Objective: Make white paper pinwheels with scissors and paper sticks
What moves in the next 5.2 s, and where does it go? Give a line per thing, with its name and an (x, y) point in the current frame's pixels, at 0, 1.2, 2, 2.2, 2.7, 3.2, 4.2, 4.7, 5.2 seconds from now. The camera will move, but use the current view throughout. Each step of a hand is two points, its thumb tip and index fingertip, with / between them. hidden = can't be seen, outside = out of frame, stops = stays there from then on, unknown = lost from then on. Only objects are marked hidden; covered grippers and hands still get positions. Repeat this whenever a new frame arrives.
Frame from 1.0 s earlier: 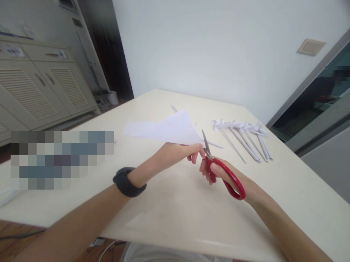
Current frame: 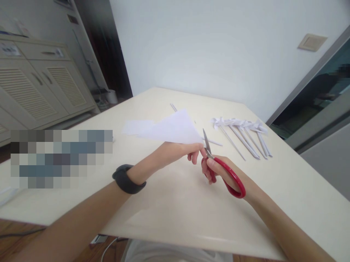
red-handled scissors: (218, 165) (216, 164) (218, 161) (217, 161) (217, 161) (215, 161) (216, 162) (215, 162) (220, 156)
creased white paper square: (177, 130) (179, 129) (180, 126) (180, 128) (180, 129) (180, 128) (186, 134) stops
left hand: (203, 148)/(203, 158) (204, 147)/(207, 162) (202, 139)/(194, 159) (203, 141)/(195, 160) (204, 141)/(195, 160) (203, 142)/(194, 161) (206, 148)/(197, 167) stops
right hand: (206, 162)/(208, 177) (205, 163)/(212, 180) (210, 159)/(215, 177) (211, 158)/(220, 175) (209, 159)/(218, 177) (207, 159)/(218, 177) (207, 159)/(219, 175) (208, 158)/(217, 178) (215, 152)/(218, 171)

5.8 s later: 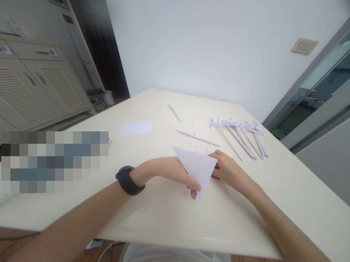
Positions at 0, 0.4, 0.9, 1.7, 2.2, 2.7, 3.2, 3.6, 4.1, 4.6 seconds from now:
creased white paper square: (198, 167) (207, 165) (210, 153) (210, 145) (214, 143) stops
left hand: (202, 190)/(200, 199) (197, 187)/(194, 197) (206, 156)/(202, 143) (207, 157)/(208, 138) (213, 152)/(211, 138) (215, 153)/(212, 138) (215, 153)/(214, 140) (213, 152)/(214, 139) (212, 153)/(210, 137) (212, 151)/(211, 138)
right hand: (213, 169)/(209, 170) (218, 146)/(212, 159) (216, 148)/(216, 156) (225, 140)/(219, 154) (224, 144)/(210, 153) (215, 148)/(211, 154) (213, 151)/(210, 154) (213, 150)/(209, 156) (213, 151)/(208, 155) (213, 151)/(208, 151)

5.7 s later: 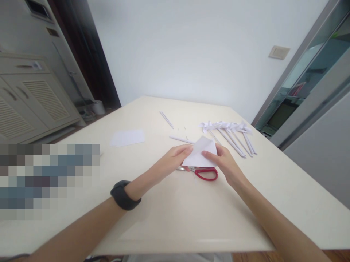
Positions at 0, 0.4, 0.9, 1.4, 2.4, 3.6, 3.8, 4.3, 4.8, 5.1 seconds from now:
creased white paper square: (201, 153) (201, 153) (200, 158) (197, 159) (187, 156) (192, 154) (194, 155) (199, 151) stops
left hand: (196, 148)/(202, 151) (192, 150)/(197, 154) (197, 160)/(199, 153) (197, 159)/(198, 156) (196, 156)/(198, 152) (196, 160)/(199, 151) (200, 164)/(200, 153) (195, 160)/(198, 150) (195, 161)/(196, 157) (194, 163)/(197, 157)
right hand: (204, 152)/(201, 149) (205, 154)/(201, 147) (201, 154)/(198, 151) (201, 154)/(201, 154) (194, 169)/(187, 145) (198, 166)/(191, 143) (196, 163)/(194, 149) (200, 156)/(200, 157) (201, 154)/(203, 156) (202, 155)/(203, 156)

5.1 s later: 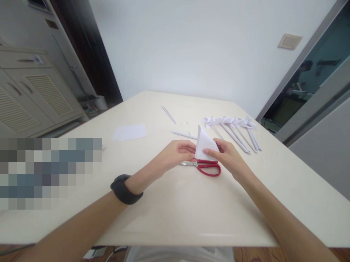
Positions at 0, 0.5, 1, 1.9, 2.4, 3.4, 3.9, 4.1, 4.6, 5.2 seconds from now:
creased white paper square: (205, 146) (205, 145) (204, 145) (207, 149) (209, 151) (210, 152) (209, 153) (209, 154) (210, 152) (206, 149)
right hand: (205, 150)/(207, 151) (206, 149)/(209, 151) (207, 145)/(207, 152) (202, 155)/(200, 154) (203, 156)/(202, 154) (203, 155)/(202, 153) (203, 157)/(202, 155) (204, 157)/(203, 156) (204, 156)/(202, 154) (207, 151)/(204, 149)

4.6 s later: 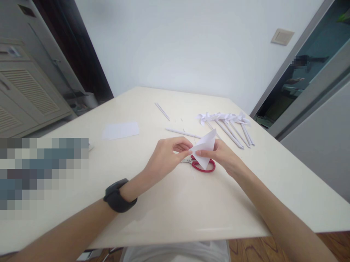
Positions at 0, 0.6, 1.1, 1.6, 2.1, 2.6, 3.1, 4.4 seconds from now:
creased white paper square: (203, 148) (199, 145) (198, 142) (197, 140) (197, 142) (196, 138) stops
left hand: (192, 151)/(195, 151) (188, 149)/(191, 146) (186, 145)/(188, 140) (187, 145)/(187, 138) (187, 145)/(185, 134) (186, 143)/(181, 133) (185, 142)/(180, 133) (184, 139)/(178, 131)
right hand: (198, 153)/(196, 151) (200, 147)/(197, 145) (205, 143)/(208, 147) (206, 142)/(208, 146) (204, 144)/(210, 149) (205, 139)/(204, 144) (205, 141)/(206, 145) (205, 141)/(206, 146)

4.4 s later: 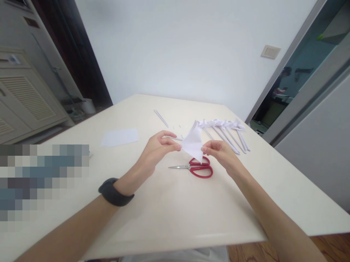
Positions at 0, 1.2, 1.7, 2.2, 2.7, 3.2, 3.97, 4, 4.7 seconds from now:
creased white paper square: (193, 143) (188, 139) (188, 138) (187, 137) (186, 137) (184, 134) (185, 135) (185, 135) (190, 142)
left hand: (182, 147)/(177, 139) (178, 143)/(173, 136) (178, 143)/(172, 136) (175, 141)/(171, 137) (175, 140)/(170, 136) (173, 137)/(168, 135) (175, 140)/(170, 136) (175, 140)/(170, 137) (180, 145)/(174, 141)

